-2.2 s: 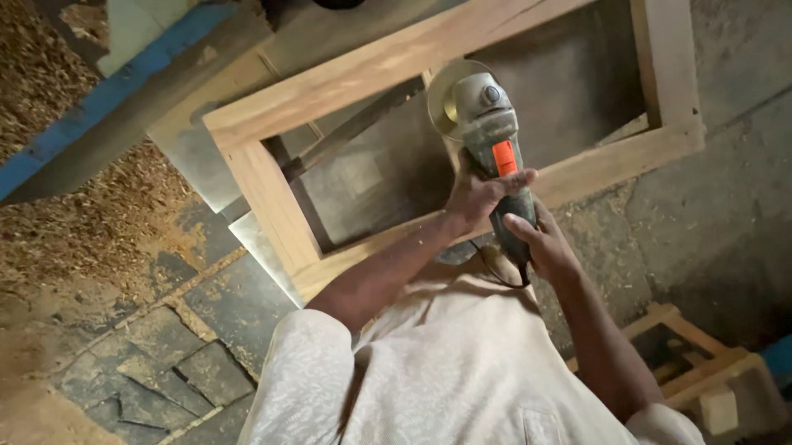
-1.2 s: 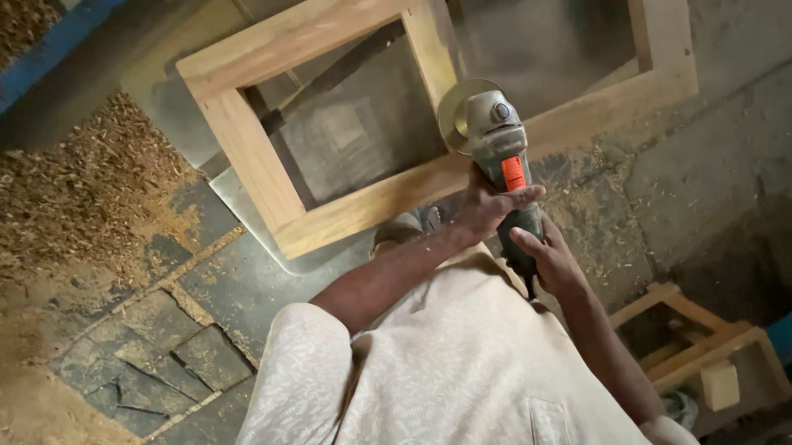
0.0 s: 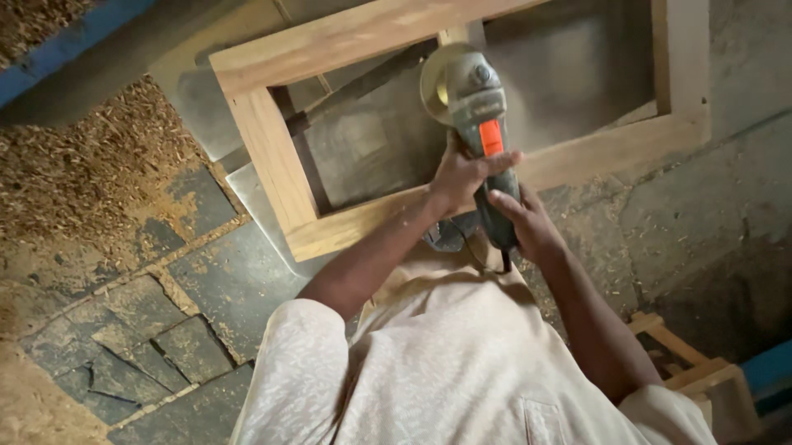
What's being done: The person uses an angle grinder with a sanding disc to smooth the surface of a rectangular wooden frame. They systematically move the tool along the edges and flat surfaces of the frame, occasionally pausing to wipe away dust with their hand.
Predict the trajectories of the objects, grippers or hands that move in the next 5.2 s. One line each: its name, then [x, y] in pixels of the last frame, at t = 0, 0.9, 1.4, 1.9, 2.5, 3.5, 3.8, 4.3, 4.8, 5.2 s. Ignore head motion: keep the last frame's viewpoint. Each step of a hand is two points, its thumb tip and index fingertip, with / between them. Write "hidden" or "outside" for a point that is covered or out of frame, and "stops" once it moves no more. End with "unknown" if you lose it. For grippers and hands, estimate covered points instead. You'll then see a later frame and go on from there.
angle grinder with orange label: [486, 131] [497, 181] [519, 205] [504, 71] [498, 95] [501, 190] [517, 195] [502, 80] [487, 110] [482, 157]
left hand: [514, 154]/[489, 120] [522, 206]/[494, 174] [544, 238]/[519, 199] [531, 87]/[507, 70] [526, 113]/[496, 89] [530, 215]/[508, 183] [545, 226]/[524, 189] [534, 99]/[514, 87] [518, 129]/[484, 103] [513, 178]/[493, 147]
right hand: [496, 194]/[490, 182] [505, 240]/[500, 226] [529, 267]/[517, 246] [507, 134]/[501, 124] [502, 158]/[496, 144] [511, 246]/[503, 229] [519, 251]/[510, 239] [505, 142]/[498, 131] [495, 171]/[489, 160] [492, 213]/[485, 193]

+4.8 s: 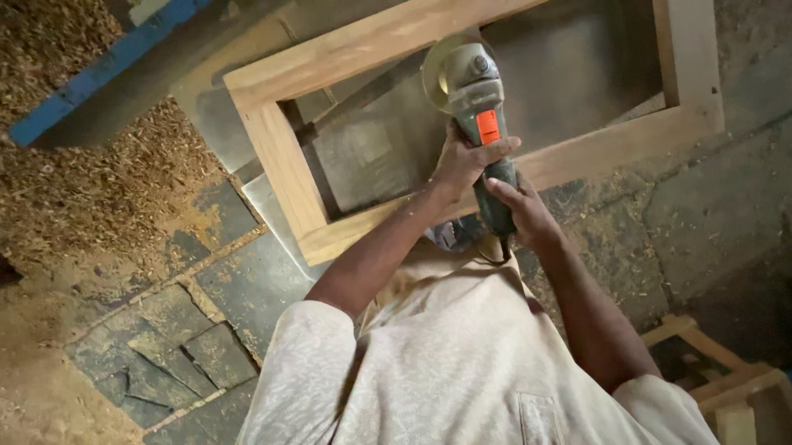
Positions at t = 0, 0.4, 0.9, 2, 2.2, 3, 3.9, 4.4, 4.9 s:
angle grinder with orange label: [483, 121] [479, 167] [483, 232] [498, 165] [486, 115] [501, 163] [501, 264] [493, 120] [485, 124]
left hand: [513, 141]/[480, 113] [509, 189]/[489, 158] [509, 258]/[487, 224] [526, 189]/[502, 162] [513, 134]/[484, 113] [532, 190]/[518, 179] [526, 298]/[508, 257] [521, 143]/[508, 125] [514, 145]/[487, 117]
right hand: [492, 181]/[488, 170] [491, 223]/[486, 203] [494, 286]/[488, 264] [506, 221]/[500, 205] [499, 175]/[495, 166] [509, 222]/[503, 207] [506, 317]/[501, 297] [497, 179]/[490, 170] [491, 182]/[485, 166]

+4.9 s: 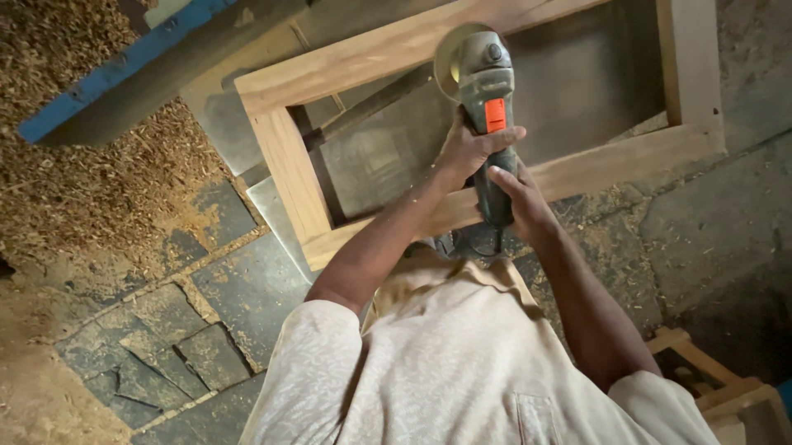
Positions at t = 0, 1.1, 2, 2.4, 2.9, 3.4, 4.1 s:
angle grinder with orange label: [490, 111] [481, 196] [515, 261] [514, 172] [421, 126] [342, 134] [561, 61]
left hand: [518, 132]/[492, 106] [507, 220]/[475, 187] [541, 294]/[515, 244] [543, 197]/[527, 170] [449, 148]/[433, 124] [369, 144]/[350, 124] [593, 86]/[577, 73]
right hand: [494, 170]/[489, 155] [490, 252]/[486, 234] [520, 315]/[512, 304] [518, 227]/[512, 214] [436, 187]/[437, 174] [376, 186]/[380, 174] [562, 126]/[550, 115]

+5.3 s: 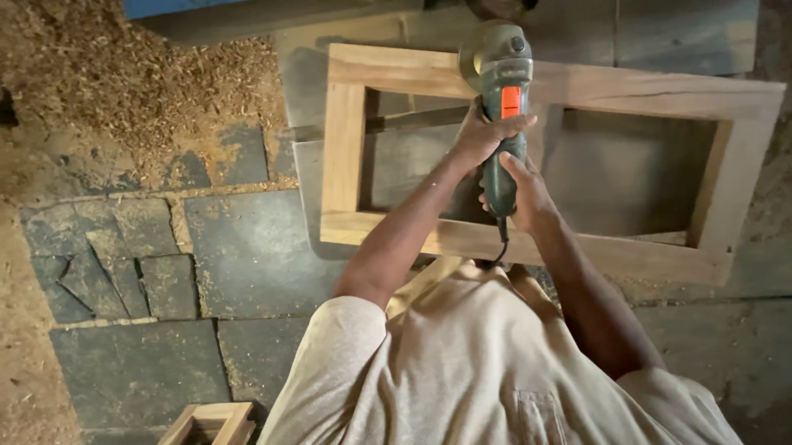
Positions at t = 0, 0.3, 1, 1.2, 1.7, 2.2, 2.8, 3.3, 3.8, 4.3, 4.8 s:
angle grinder with orange label: [506, 101] [456, 98] [514, 99] [565, 99] [675, 118] [605, 115] [463, 117] [558, 117] [586, 123] [614, 124] [646, 125]
left hand: [530, 118]/[514, 100] [478, 114]/[455, 96] [541, 114]/[515, 93] [590, 117]/[565, 96] [704, 145]/[684, 130] [628, 137]/[605, 114] [489, 128]/[460, 113] [593, 128]/[554, 107] [624, 137]/[581, 120] [652, 138]/[617, 119] [679, 143]/[646, 122]
right hand: [505, 155]/[494, 153] [462, 156]/[460, 147] [521, 155]/[515, 153] [565, 154]/[555, 150] [660, 171]/[641, 170] [594, 168]/[580, 163] [487, 170]/[485, 157] [583, 171]/[571, 166] [611, 177]/[595, 171] [635, 179]/[618, 177] [661, 185]/[644, 178]

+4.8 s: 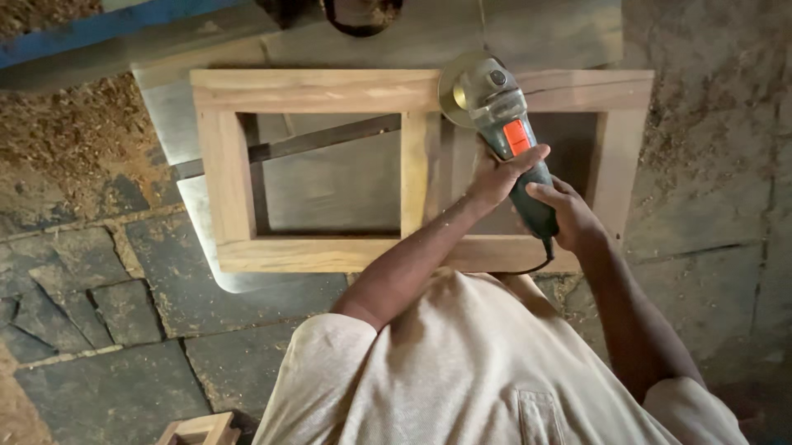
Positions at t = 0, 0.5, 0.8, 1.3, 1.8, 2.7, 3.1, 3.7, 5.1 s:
angle grinder with orange label: [511, 133] [543, 132] [580, 135] [510, 130] [313, 116] [540, 99] [636, 100] [482, 94] [462, 175]
left hand: [536, 150]/[511, 131] [573, 147]/[549, 131] [614, 151]/[587, 132] [532, 150]/[521, 125] [336, 125]/[339, 114] [564, 115]/[551, 107] [655, 122]/[628, 107] [508, 108]/[494, 96] [486, 195]/[454, 164]
right hand: [534, 188]/[523, 181] [559, 183]/[544, 178] [589, 187]/[573, 187] [508, 183]/[499, 180] [330, 165]/[334, 155] [536, 149]/[524, 153] [626, 146]/[596, 148] [486, 146]/[478, 148] [476, 228]/[471, 220]

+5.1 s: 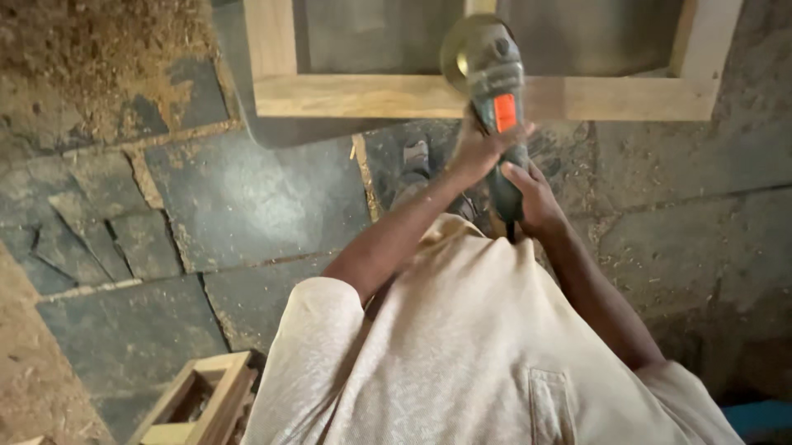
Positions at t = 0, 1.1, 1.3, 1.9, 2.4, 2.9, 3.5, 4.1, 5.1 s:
angle grinder with orange label: [499, 109] [424, 191] [519, 185] [519, 216] [334, 242] [399, 248] [438, 248] [487, 238] [596, 211]
left hand: [525, 129]/[490, 98] [450, 199]/[423, 177] [554, 205]/[524, 179] [549, 244]/[511, 199] [350, 253]/[328, 236] [418, 266]/[393, 248] [463, 263]/[443, 245] [517, 258]/[504, 247] [636, 235]/[606, 211]
right hand: [509, 167]/[502, 161] [460, 234]/[462, 203] [543, 241]/[533, 217] [549, 264]/[538, 247] [386, 267]/[386, 254] [452, 275]/[449, 253] [489, 282]/[483, 259] [537, 275]/[535, 248] [628, 264]/[614, 249]

